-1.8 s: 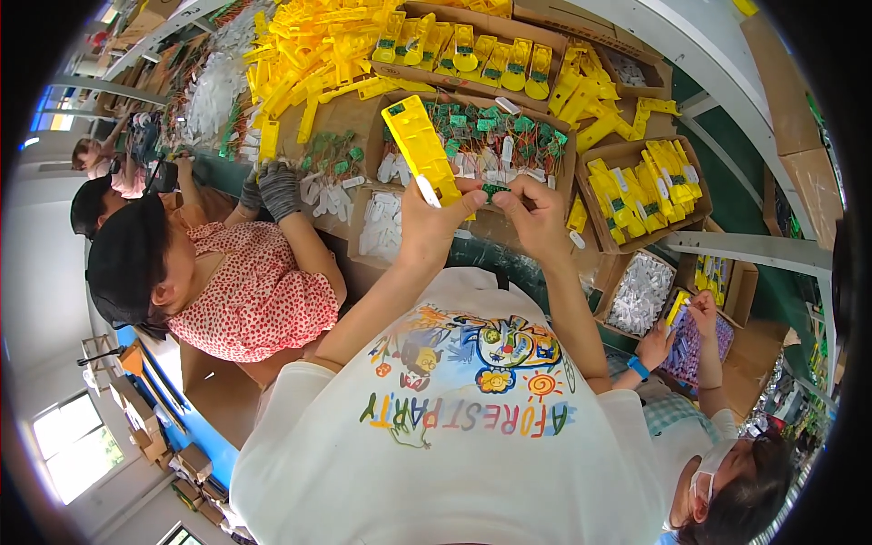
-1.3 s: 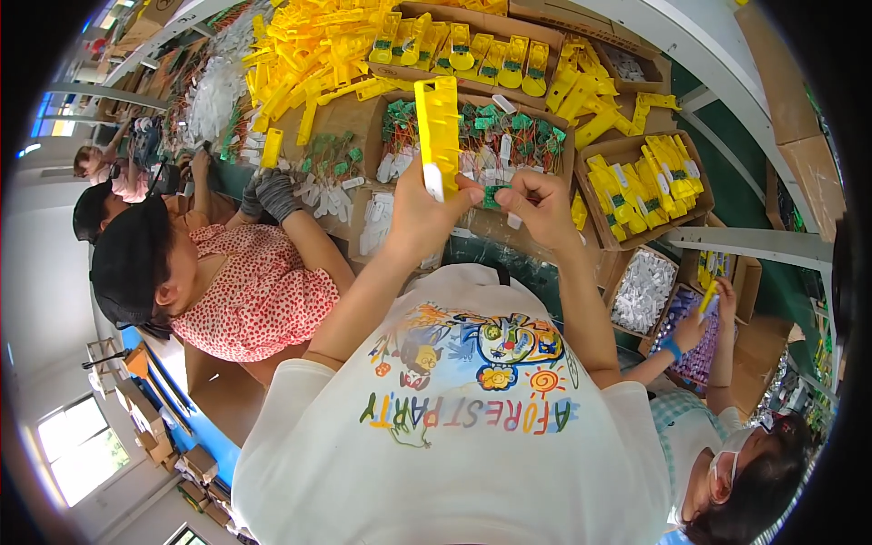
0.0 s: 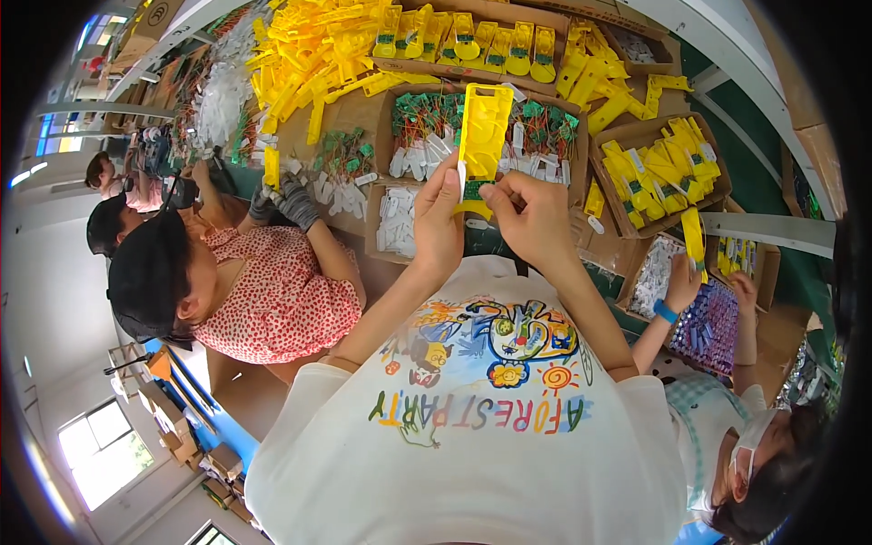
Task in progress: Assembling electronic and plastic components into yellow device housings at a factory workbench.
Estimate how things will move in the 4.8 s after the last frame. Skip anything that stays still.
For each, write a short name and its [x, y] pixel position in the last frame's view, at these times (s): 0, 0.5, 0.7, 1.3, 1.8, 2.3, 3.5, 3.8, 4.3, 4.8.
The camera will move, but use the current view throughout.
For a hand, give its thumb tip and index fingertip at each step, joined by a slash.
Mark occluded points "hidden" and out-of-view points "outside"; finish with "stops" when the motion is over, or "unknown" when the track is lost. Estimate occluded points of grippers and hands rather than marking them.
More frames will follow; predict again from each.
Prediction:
yellow plastic housing: [482, 150] [479, 154] [479, 153] [503, 141] [505, 140] [494, 146] [498, 153] [498, 153] [501, 155] [510, 153]
green circuit board with wired battery: [477, 191] [477, 190] [478, 188] [525, 178] [526, 176] [530, 161] [491, 192] [490, 191] [488, 196] [520, 187]
left hand: [450, 171]/[467, 149] [447, 171]/[468, 154] [450, 166]/[477, 152] [487, 175]/[483, 136] [494, 190]/[486, 143] [482, 175]/[479, 143] [468, 175]/[488, 149] [465, 179]/[479, 149] [464, 186]/[478, 155] [476, 155]/[509, 145]
right hand: [485, 190]/[497, 200] [487, 191]/[502, 203] [489, 190]/[504, 203] [500, 182]/[503, 171] [507, 180]/[511, 173] [513, 173]/[513, 174] [495, 197]/[518, 209] [496, 193]/[516, 206] [494, 196]/[512, 210] [534, 188]/[530, 205]

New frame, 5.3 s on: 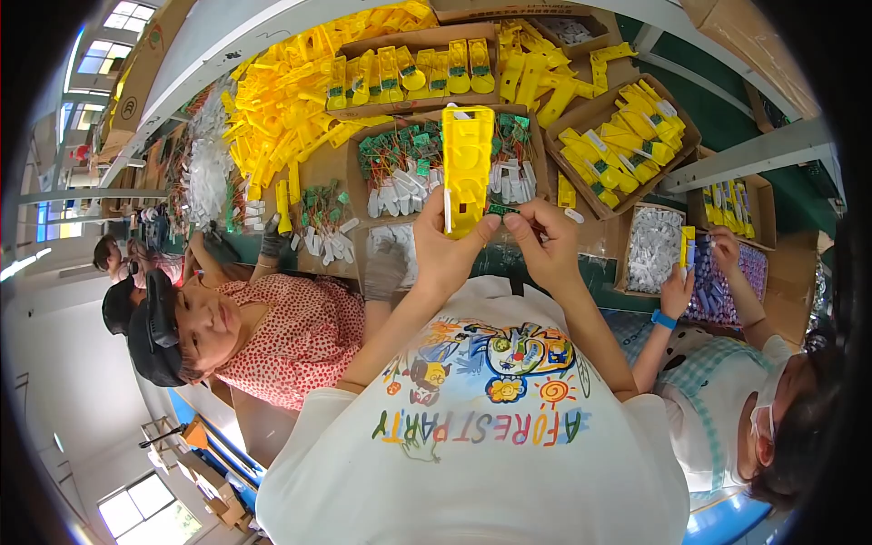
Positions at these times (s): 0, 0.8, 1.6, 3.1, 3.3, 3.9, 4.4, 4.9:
yellow plastic housing: [467, 169] [484, 186] [499, 185] [485, 186] [473, 183] [484, 195] [487, 193] [498, 189]
green circuit board with wired battery: [500, 210] [491, 225] [493, 227] [484, 227] [481, 224] [486, 232] [486, 233] [493, 223]
left hand: [500, 223]/[480, 197] [457, 205]/[489, 192] [466, 199]/[497, 178] [477, 217]/[477, 186] [469, 217]/[478, 186] [471, 221]/[490, 196] [471, 226]/[485, 200] [483, 220]/[489, 190]
right hand: [508, 218]/[516, 227] [501, 225]/[515, 237] [501, 227]/[517, 238] [488, 227]/[502, 239] [491, 230]/[508, 233] [486, 242]/[491, 232] [487, 242]/[490, 229] [495, 220]/[490, 218]

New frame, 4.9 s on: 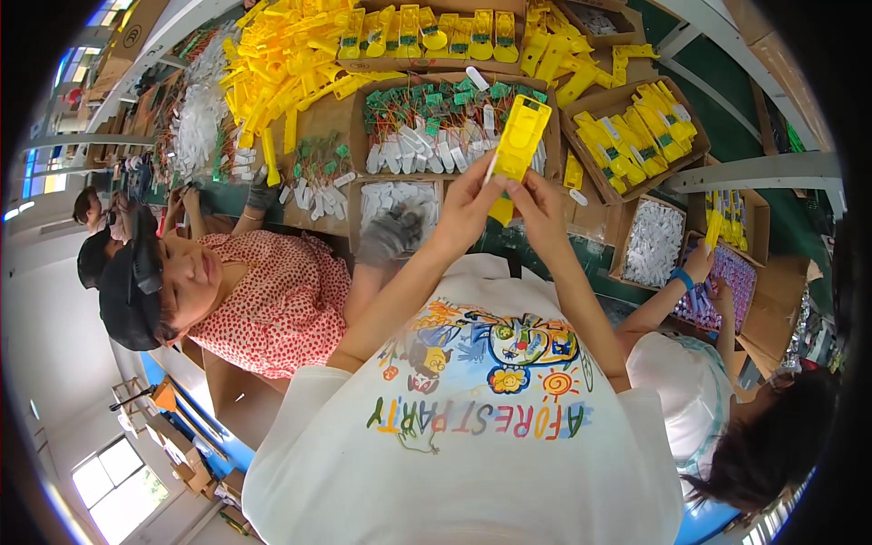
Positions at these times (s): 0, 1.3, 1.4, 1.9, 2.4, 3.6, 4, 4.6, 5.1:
yellow plastic housing: [516, 154] [513, 149] [511, 150] [478, 146] [479, 146] [519, 37] [505, 34] stops
green circuit board with wired battery: [507, 188] [505, 183] [504, 179] [480, 172] [478, 179] [515, 52] [505, 41] stops
yellow plastic housing: hidden hidden hidden hidden hidden hidden hidden [477, 247] [462, 198]
left hand: [500, 182]/[507, 154] [484, 162]/[519, 151] [482, 161]/[514, 148] [469, 158]/[486, 152] [497, 177]/[493, 155] [389, 92]/[387, 83] [347, 90]/[343, 88] [439, 241]/[435, 228] [453, 218]/[452, 188]
right hand: [510, 184]/[503, 182] [515, 187]/[505, 184] [513, 186]/[506, 187] [597, 119]/[566, 120] [559, 89]/[539, 108] [514, 17]/[522, 10] [538, 136]/[537, 132] [582, 208]/[585, 197] [529, 231]/[534, 227]

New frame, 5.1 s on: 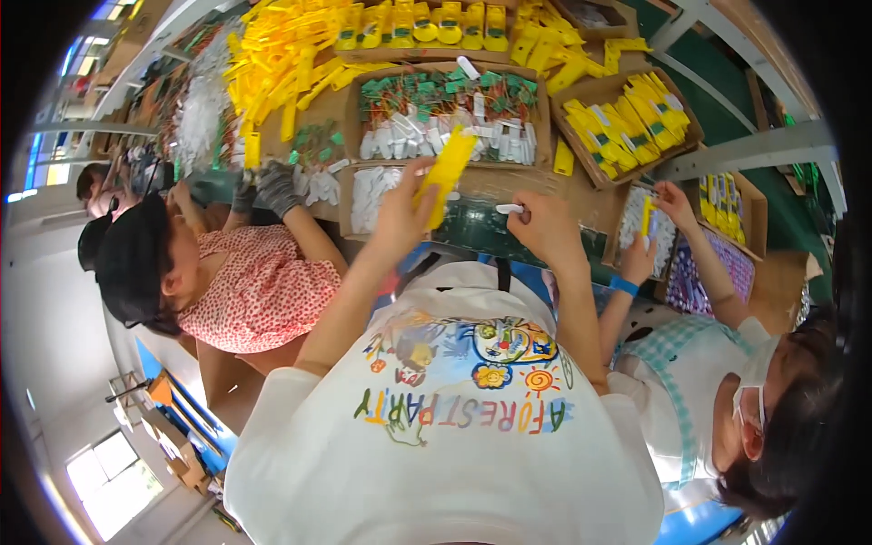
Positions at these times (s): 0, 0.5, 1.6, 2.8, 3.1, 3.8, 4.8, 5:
yellow plastic housing: [446, 177] [492, 161] [447, 160] [427, 120] [450, 120] [429, 64] [454, 90] [454, 98]
white plastic switch piece: [510, 208] [475, 174] [444, 169] [413, 127] [437, 137] [408, 116] [434, 118] [432, 122]
green circuit board with wired battery: hidden hidden hidden [463, 138] [499, 138] [466, 126] [444, 125] [449, 133]
left hand: [437, 196]/[436, 168] [486, 215]/[481, 163] [436, 171]/[455, 170] [444, 121]/[437, 116] [486, 153]/[467, 122] [448, 123]/[428, 77] [425, 110]/[452, 91] [418, 113]/[440, 90]
right hand: [514, 211]/[519, 207] [478, 179]/[487, 181] [450, 174]/[449, 184] [527, 71]/[497, 66] [538, 90]/[505, 89] [470, 134]/[461, 128] [451, 134]/[468, 145] [459, 134]/[470, 145]

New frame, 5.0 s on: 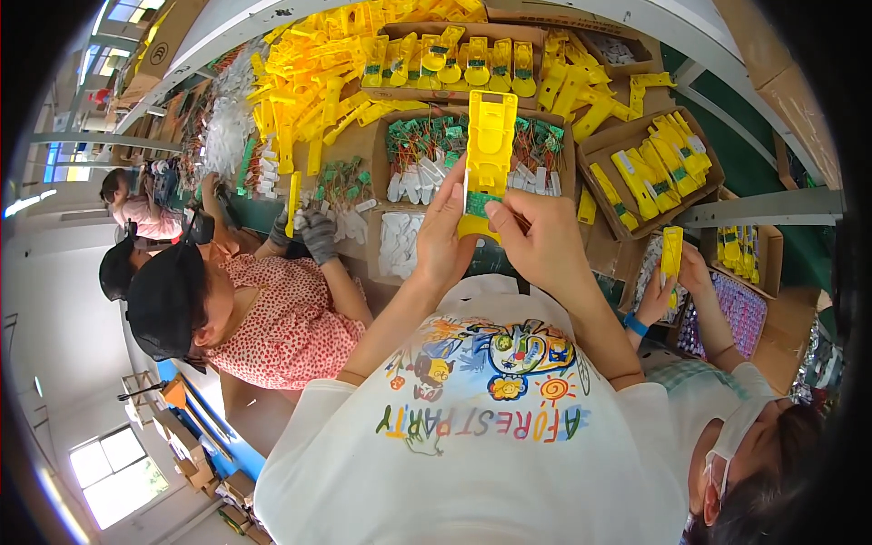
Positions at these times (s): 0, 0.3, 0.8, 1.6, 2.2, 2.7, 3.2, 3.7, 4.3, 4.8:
yellow plastic housing: [488, 163] [480, 161] [481, 166] [501, 163] [491, 169] [491, 170] [435, 154] [468, 166] [489, 184] [532, 62]
white plastic switch piece: [466, 188] [458, 183] [460, 191] hidden hidden hidden [424, 171] [466, 204] [476, 217] hidden
green circuit board with wired battery: [482, 204] [474, 201] [482, 208] [494, 197] [488, 197] [485, 197] [436, 182] hidden hidden [529, 74]
left hand: [453, 180]/[474, 152] [450, 180]/[468, 153] [467, 199]/[471, 164] [485, 194]/[493, 168] [468, 175]/[507, 167] [464, 182]/[504, 171] [411, 163]/[441, 149] [484, 204]/[479, 189] [488, 218]/[486, 203] [379, 113]/[378, 107]
right hand: [492, 208]/[502, 217] [485, 201]/[501, 213] [491, 207]/[505, 218] [497, 204]/[493, 198] [502, 206]/[505, 211] [488, 212]/[496, 199] [577, 178]/[542, 162] [504, 118]/[505, 157] [500, 112]/[491, 154] [527, 38]/[537, 31]

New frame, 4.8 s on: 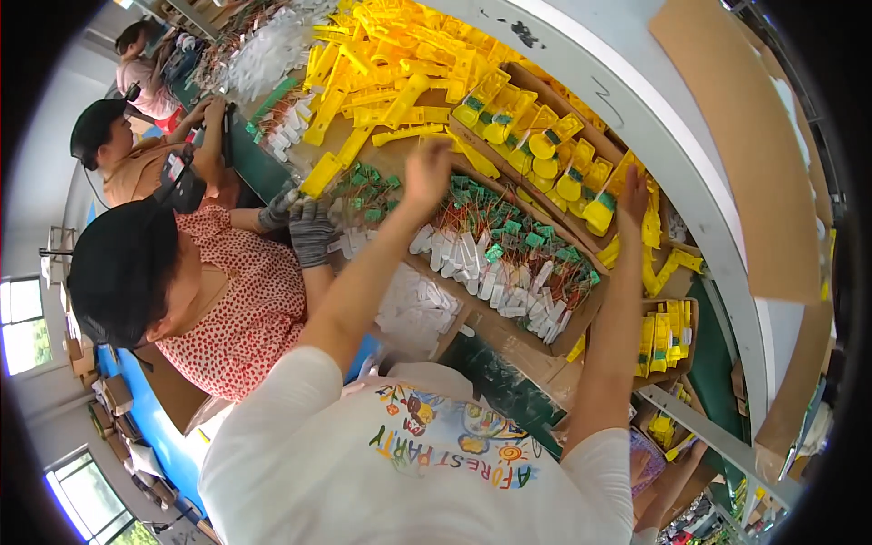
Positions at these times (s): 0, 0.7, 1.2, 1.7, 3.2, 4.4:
yellow plastic housing: hidden [431, 215] [451, 332] [462, 320] [444, 284] [477, 322]
white plastic switch piece: [466, 330] [470, 323] [483, 356] [496, 372] [434, 301] [463, 355]
green circuit board with wired battery: hidden hidden hidden hidden [537, 227] [509, 351]
left hand: [447, 151]/[447, 142] [435, 210]/[458, 217] [466, 338]/[465, 332] [488, 350]/[487, 329] [431, 279]/[461, 285] [462, 318]/[491, 323]
right hand: [624, 170]/[633, 164] [476, 325]/[479, 318] [487, 345]/[491, 339] [499, 363]/[498, 345] [533, 231]/[537, 223] [521, 358]/[515, 364]

